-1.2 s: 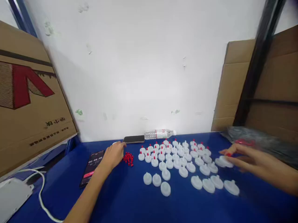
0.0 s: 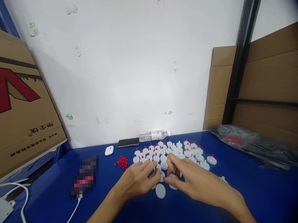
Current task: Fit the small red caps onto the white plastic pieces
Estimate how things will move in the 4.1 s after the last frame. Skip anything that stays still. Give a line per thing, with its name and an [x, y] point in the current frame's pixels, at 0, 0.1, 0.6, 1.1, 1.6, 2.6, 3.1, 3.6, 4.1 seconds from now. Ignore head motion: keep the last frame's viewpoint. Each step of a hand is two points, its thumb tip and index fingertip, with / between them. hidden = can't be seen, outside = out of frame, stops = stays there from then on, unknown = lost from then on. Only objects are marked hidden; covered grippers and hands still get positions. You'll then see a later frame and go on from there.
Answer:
white plastic piece with red cap: [212, 160] [212, 160] [212, 160] [212, 160] [212, 160] [212, 160] [212, 160] [212, 160] [219, 165]
white plastic piece: [173, 181] [173, 180] [171, 177] [169, 177] [205, 144] [218, 169] stops
left hand: [156, 174]/[159, 173] [159, 176]/[160, 173] [160, 180]/[160, 178] [159, 178]/[163, 176] [123, 143]/[122, 152] [114, 154]/[116, 155] [118, 155]/[117, 157] [118, 149]/[117, 156] [119, 148]/[118, 156]
right hand: [168, 180]/[173, 176] [168, 176]/[173, 175] [167, 188]/[172, 178] [164, 186]/[171, 179] [200, 144]/[204, 146] [216, 165]/[217, 169] [210, 160]/[205, 157] [213, 152]/[207, 148] [214, 161]/[217, 164]

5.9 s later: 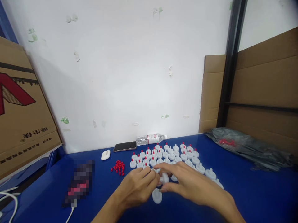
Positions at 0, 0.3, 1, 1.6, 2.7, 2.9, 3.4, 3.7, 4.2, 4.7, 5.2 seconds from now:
white plastic piece with red cap: [164, 179] [170, 168] [209, 160] hidden hidden hidden hidden hidden hidden hidden hidden
white plastic piece: hidden hidden hidden hidden hidden hidden hidden hidden hidden [174, 170] [160, 180]
white plastic piece with red cap: [195, 154] [195, 154] [195, 154] [195, 154] hidden hidden hidden hidden hidden [190, 149] [190, 149]
left hand: [157, 183]/[158, 181] [147, 170]/[146, 179] [113, 151]/[112, 155] [110, 158]/[112, 157] [115, 158]/[116, 161] [115, 155]/[116, 158] [118, 150]/[117, 156] [118, 151]/[117, 157] [124, 152]/[124, 159] [144, 169]/[145, 166] [154, 183]/[153, 186]
right hand: [163, 190]/[156, 170] [169, 174]/[161, 161] [205, 158]/[205, 159] [196, 156]/[193, 150] [192, 154]/[189, 148] [190, 154]/[186, 151] [191, 154]/[190, 145] [193, 154]/[187, 148] unknown

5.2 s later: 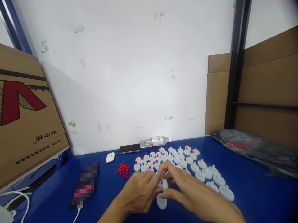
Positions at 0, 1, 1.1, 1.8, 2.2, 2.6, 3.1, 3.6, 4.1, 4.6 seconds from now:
white plastic piece: [164, 185] [203, 147] [205, 149] [203, 159] stops
white plastic piece with red cap: [196, 152] [196, 152] [196, 152] [195, 152] [194, 141] [174, 146] [154, 165] [153, 165] [175, 138] [198, 148]
left hand: [158, 188]/[157, 190] [113, 155]/[112, 161] [113, 155]/[112, 160] [116, 165]/[118, 164] [116, 162]/[119, 164] [125, 154]/[129, 154] [153, 171]/[151, 170] [150, 168]/[149, 167] [132, 158]/[129, 170] [122, 151]/[123, 151]
right hand: [166, 196]/[162, 181] [196, 146]/[198, 147] [197, 148]/[201, 148] [195, 150]/[196, 150] [195, 140]/[195, 140] [174, 146]/[171, 144] [155, 170]/[147, 161] [156, 169]/[146, 160] [174, 140]/[171, 137] [198, 146]/[196, 146]

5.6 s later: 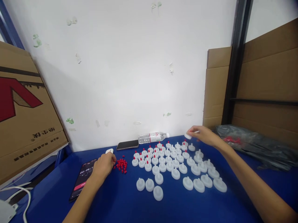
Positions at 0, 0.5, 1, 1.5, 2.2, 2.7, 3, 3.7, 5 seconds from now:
white plastic piece with red cap: [188, 136] [171, 139] [150, 158] [159, 148] [173, 137] [173, 138] stops
left hand: [111, 162]/[114, 162] [121, 147]/[123, 146] [147, 162]/[147, 165] [143, 157]/[139, 169] [116, 158]/[113, 162] [115, 161]/[114, 164] [113, 162]/[114, 163] [115, 156]/[112, 162] [115, 162]/[113, 164]
right hand: [187, 132]/[188, 135] [169, 141]/[167, 139] [153, 163]/[147, 157] [157, 153]/[151, 151] [173, 139]/[171, 135] [172, 140]/[171, 136] [171, 141]/[170, 136] stops

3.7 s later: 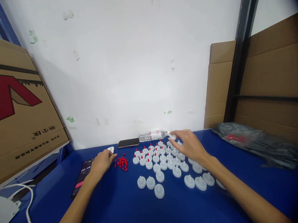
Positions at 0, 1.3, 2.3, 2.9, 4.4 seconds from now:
white plastic piece with red cap: [172, 137] [172, 137] [186, 141] hidden hidden
white plastic piece with red cap: [185, 145] [185, 145] [185, 145] [186, 145] [150, 159]
left hand: [115, 154]/[112, 160] [115, 160]/[114, 162] [116, 160]/[114, 163] [115, 144]/[116, 153] [144, 165]/[149, 161]
right hand: [171, 139]/[170, 135] [171, 139]/[170, 136] [183, 137]/[186, 137] [186, 140]/[188, 142] [154, 165]/[153, 170]

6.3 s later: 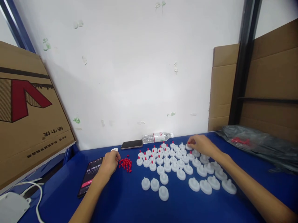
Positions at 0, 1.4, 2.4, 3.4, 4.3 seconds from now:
white plastic piece with red cap: [189, 147] [160, 160] [190, 142] hidden hidden
white plastic piece with red cap: [190, 157] [190, 157] [190, 157] [190, 154] [156, 158]
left hand: [114, 162]/[119, 160] [155, 164]/[155, 170] [128, 150]/[128, 154] [126, 152]/[125, 158] [154, 164]/[156, 150]
right hand: [189, 144]/[189, 145] [161, 163]/[163, 166] [187, 140]/[188, 141] [189, 157]/[188, 157] [157, 174]/[149, 159]

